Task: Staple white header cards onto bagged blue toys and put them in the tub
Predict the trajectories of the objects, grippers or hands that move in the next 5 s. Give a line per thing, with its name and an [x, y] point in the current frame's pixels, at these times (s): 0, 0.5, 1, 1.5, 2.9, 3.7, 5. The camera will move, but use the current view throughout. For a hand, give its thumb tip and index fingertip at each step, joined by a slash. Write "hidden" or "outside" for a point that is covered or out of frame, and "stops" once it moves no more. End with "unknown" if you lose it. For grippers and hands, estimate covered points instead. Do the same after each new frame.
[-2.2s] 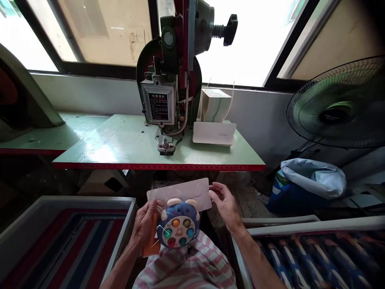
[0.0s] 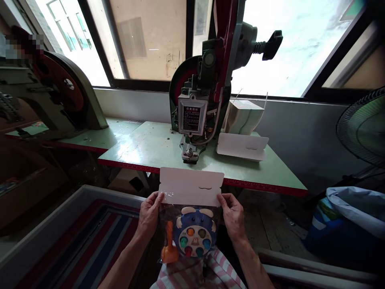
bagged blue toy with orange hammer: [191, 233] [191, 232] [192, 235] [192, 233] [201, 178] [202, 176] [187, 232]
white header card with printed front: [191, 187] [190, 186] [190, 189] [189, 195] [205, 149] [205, 147] [184, 193]
left hand: [164, 193]/[166, 194] [168, 193]/[166, 193] [165, 195]/[163, 181] [163, 200]/[166, 198] [184, 146]/[179, 145] [185, 144]/[180, 143] [172, 200]/[170, 201]
right hand: [218, 196]/[218, 200] [220, 193]/[221, 198] [221, 198]/[219, 182] [218, 199]/[215, 196] [225, 151]/[231, 152] [226, 149]/[231, 150] [254, 190]/[250, 194]

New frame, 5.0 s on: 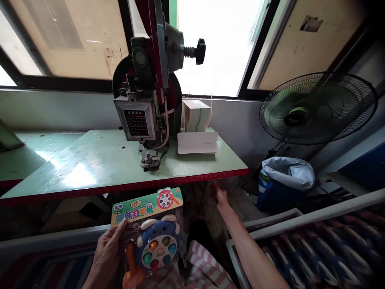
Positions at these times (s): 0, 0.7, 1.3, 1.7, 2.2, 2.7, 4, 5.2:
bagged blue toy with orange hammer: [155, 249] [156, 247] [155, 247] [154, 249] [152, 225] [149, 197] [165, 185] [157, 183]
white header card with printed front: [147, 206] [148, 205] [149, 205] [146, 207] [149, 182] [146, 162] [158, 154] [150, 152]
left hand: [132, 221]/[132, 221] [133, 219]/[133, 221] [130, 220]/[133, 222] [125, 222]/[128, 224] [129, 190]/[131, 195] [129, 168]/[128, 174] [137, 153]/[141, 163] [129, 154]/[132, 162]
right hand: [214, 180]/[213, 185] [216, 177]/[215, 183] [203, 198]/[198, 205] [182, 184]/[179, 186] [172, 175]/[171, 181] [166, 158]/[167, 163] [178, 150]/[179, 154] [172, 148]/[174, 153]

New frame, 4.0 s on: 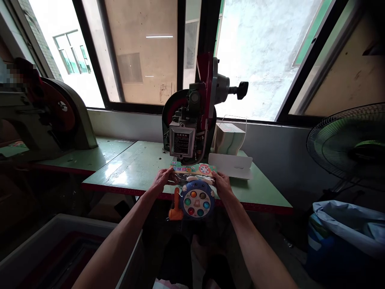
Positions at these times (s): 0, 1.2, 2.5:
bagged blue toy with orange hammer: [194, 201] [187, 198] [169, 199]
white header card with printed front: [192, 170] [186, 167] [166, 168]
left hand: [176, 166]/[177, 175] [169, 165]/[169, 173] [158, 170]/[157, 174]
right hand: [211, 170]/[210, 173] [205, 167]/[205, 171] [187, 176]/[186, 181]

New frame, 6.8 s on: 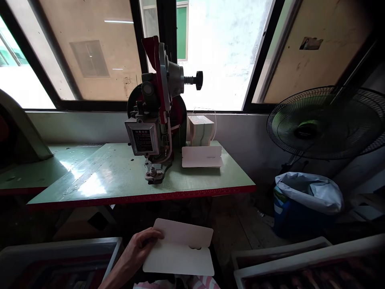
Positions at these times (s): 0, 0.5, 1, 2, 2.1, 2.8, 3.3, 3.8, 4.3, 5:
bagged blue toy with orange hammer: hidden hidden [243, 216] [181, 232] [178, 239] [176, 249] [177, 248] [169, 260] [168, 267] [152, 285]
white header card with printed front: [180, 246] [178, 241] [190, 227] [194, 259] [193, 264] [184, 284] [167, 267] [158, 276] [154, 266] [154, 237]
left hand: [158, 237]/[163, 242] [155, 235]/[161, 238] [188, 251]/[185, 220] [158, 240]/[161, 228] [155, 244]/[157, 231] [155, 247]/[162, 232] [148, 239]/[159, 230] [146, 249]/[155, 235] [147, 264]/[153, 246] [127, 243]/[130, 231]

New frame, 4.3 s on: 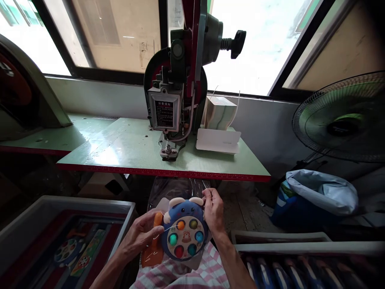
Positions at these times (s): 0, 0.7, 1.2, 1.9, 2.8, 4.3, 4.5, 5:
bagged blue toy with orange hammer: [180, 231] [166, 243] [170, 241] [168, 240] [169, 240] [170, 227] [171, 227] [180, 182]
white header card with printed front: [168, 229] [167, 206] [169, 195] [170, 190] [170, 190] [168, 191] [170, 191] [182, 158]
left hand: [163, 226]/[167, 213] [144, 207]/[146, 198] [145, 200]/[144, 194] [144, 197]/[147, 193] [143, 197]/[145, 191] [145, 198]/[139, 197] [145, 197]/[139, 197] [158, 157]/[154, 159]
right hand: [207, 189]/[203, 194] [195, 198]/[190, 205] [196, 195]/[194, 197] [196, 193]/[196, 196] [196, 192]/[200, 186] [195, 188]/[200, 186] [195, 188]/[200, 186] [205, 158]/[211, 158]

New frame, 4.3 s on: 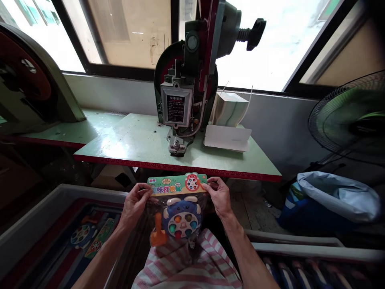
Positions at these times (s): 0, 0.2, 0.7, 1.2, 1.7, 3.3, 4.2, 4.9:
bagged blue toy with orange hammer: [179, 219] [181, 220] [189, 177] [191, 171] [190, 169] [177, 168] stops
white header card with printed front: [177, 185] [179, 185] [192, 154] [192, 141] [190, 139] [176, 138] stops
left hand: [156, 190]/[150, 189] [156, 189]/[150, 189] [169, 152]/[164, 153] [171, 137]/[168, 138] [169, 136]/[165, 138] [164, 140]/[164, 144] [170, 139]/[168, 144] [166, 140]/[165, 144]
right hand: [204, 184]/[209, 183] [204, 183]/[209, 183] [215, 154]/[220, 155] [212, 140]/[218, 142] [210, 138]/[215, 140] [196, 137]/[200, 138] stops

